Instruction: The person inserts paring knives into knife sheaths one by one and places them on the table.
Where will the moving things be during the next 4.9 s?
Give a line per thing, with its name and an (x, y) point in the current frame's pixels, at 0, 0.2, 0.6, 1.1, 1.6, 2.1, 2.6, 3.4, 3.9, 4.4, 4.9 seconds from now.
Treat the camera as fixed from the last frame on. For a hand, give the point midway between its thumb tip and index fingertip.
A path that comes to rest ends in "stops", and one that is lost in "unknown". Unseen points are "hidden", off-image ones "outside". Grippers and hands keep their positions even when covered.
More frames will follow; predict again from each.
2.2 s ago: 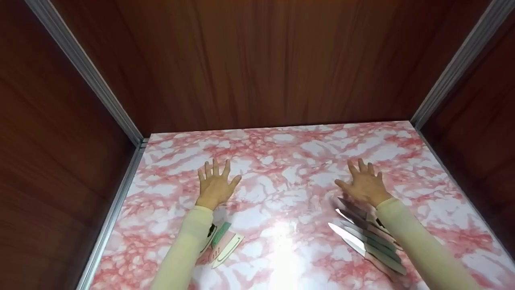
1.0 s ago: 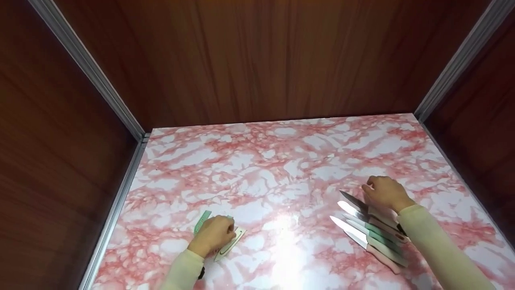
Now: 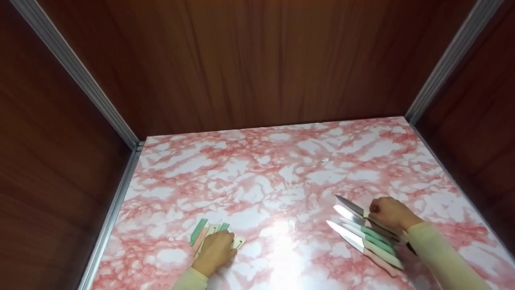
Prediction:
cream knife sheath: (236, 246) (237, 245) (238, 236) (242, 209) (258, 196) (267, 196) (272, 194) (277, 195) (277, 195) (278, 199) (280, 201)
cream-handled paring knife: (365, 213) (364, 213) (367, 212) (367, 205) (357, 188) (339, 191) (325, 191) (321, 194) (320, 195) stops
left hand: (236, 245) (238, 246) (244, 234) (246, 208) (261, 195) (270, 195) (275, 194) (279, 196) (279, 196) (280, 199) (282, 201)
right hand: (372, 210) (371, 212) (372, 212) (373, 206) (364, 188) (344, 188) (329, 190) (325, 193) stops

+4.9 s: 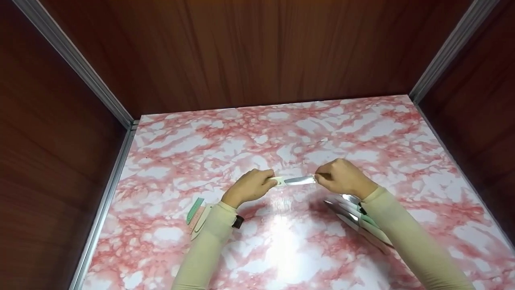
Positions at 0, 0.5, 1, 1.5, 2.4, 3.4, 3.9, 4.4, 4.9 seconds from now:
cream knife sheath: (275, 181) (276, 183) (277, 183) (279, 183) (281, 183) (283, 182) stops
cream-handled paring knife: (315, 179) (313, 180) (312, 180) (308, 180) (307, 180) (304, 180) stops
right hand: (320, 176) (322, 178) (322, 178) (316, 179) (314, 179) stops

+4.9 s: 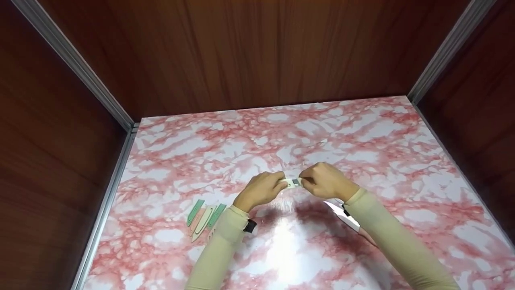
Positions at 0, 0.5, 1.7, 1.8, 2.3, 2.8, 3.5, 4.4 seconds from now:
cream knife sheath: (286, 184) (288, 184) (285, 181) (283, 180) (287, 163) (296, 151) (294, 144) (288, 143)
cream-handled paring knife: (301, 182) (300, 183) (304, 180) (304, 179) (306, 168) (310, 160) (301, 156) (292, 156)
left hand: (288, 183) (289, 184) (277, 182) (272, 182) (252, 187) (231, 198) (229, 208) (227, 215)
right hand: (310, 180) (309, 180) (309, 177) (309, 175) (311, 166) (313, 161) (307, 155) (300, 152)

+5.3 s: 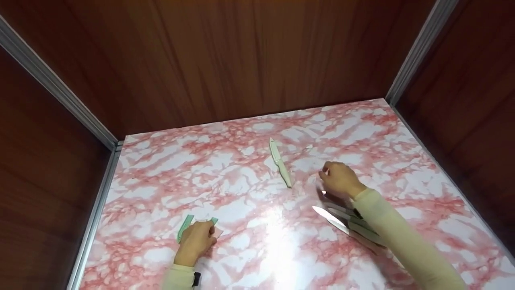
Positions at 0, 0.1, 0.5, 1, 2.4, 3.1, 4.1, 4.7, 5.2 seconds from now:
pink knife sheath: hidden hidden (216, 233) (216, 233) (222, 221) (220, 219) (217, 217) (220, 209) (241, 200)
pink-handled paring knife: (348, 204) (348, 204) (348, 204) (348, 204) (348, 204) (348, 204) (351, 203) (353, 189) (331, 189)
left hand: (219, 234) (219, 234) (218, 234) (217, 236) (227, 223) (223, 219) (220, 218) (224, 210) (243, 201)
right hand: (325, 170) (329, 174) (348, 200) (357, 225) (357, 226) (359, 226) (366, 205) (366, 191) (340, 187)

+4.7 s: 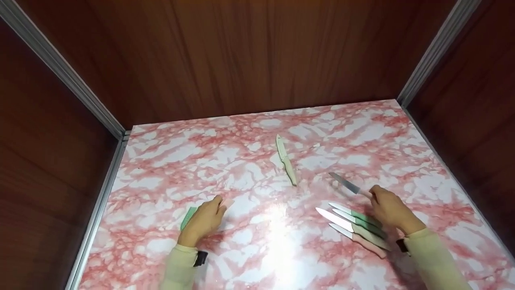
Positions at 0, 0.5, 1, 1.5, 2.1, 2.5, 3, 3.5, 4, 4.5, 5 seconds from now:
pink knife sheath: (224, 204) (246, 196) (265, 197) (267, 195) (267, 195) (268, 196) (270, 198) (274, 199) (275, 199) (281, 200) (282, 201)
pink-handled paring knife: (360, 191) (338, 189) (317, 193) (314, 193) (315, 193) (314, 194) (312, 196) (310, 196) (308, 197) (303, 198) (303, 198)
left hand: (229, 205) (248, 196) (269, 198) (270, 198) (270, 196) (270, 196) (273, 198) (277, 199) (280, 199) (284, 201) (285, 200)
right hand: (373, 193) (347, 188) (329, 193) (325, 192) (327, 192) (326, 192) (323, 194) (320, 195) (317, 195) (314, 197) (313, 197)

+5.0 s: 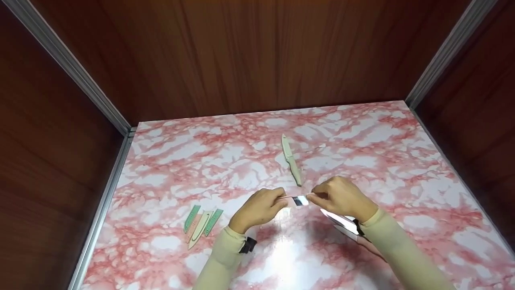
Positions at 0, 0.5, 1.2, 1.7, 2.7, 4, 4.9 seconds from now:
pink knife sheath: (287, 201) (290, 201) (292, 200) (294, 199) (303, 164) (299, 150) (297, 150)
pink-handled paring knife: (309, 199) (306, 199) (305, 199) (304, 198) (319, 168) (305, 162) (304, 163)
left hand: (290, 201) (293, 201) (295, 200) (297, 200) (248, 196) (207, 204) (198, 209)
right hand: (318, 198) (317, 198) (314, 197) (313, 197) (327, 167) (312, 163) (325, 161)

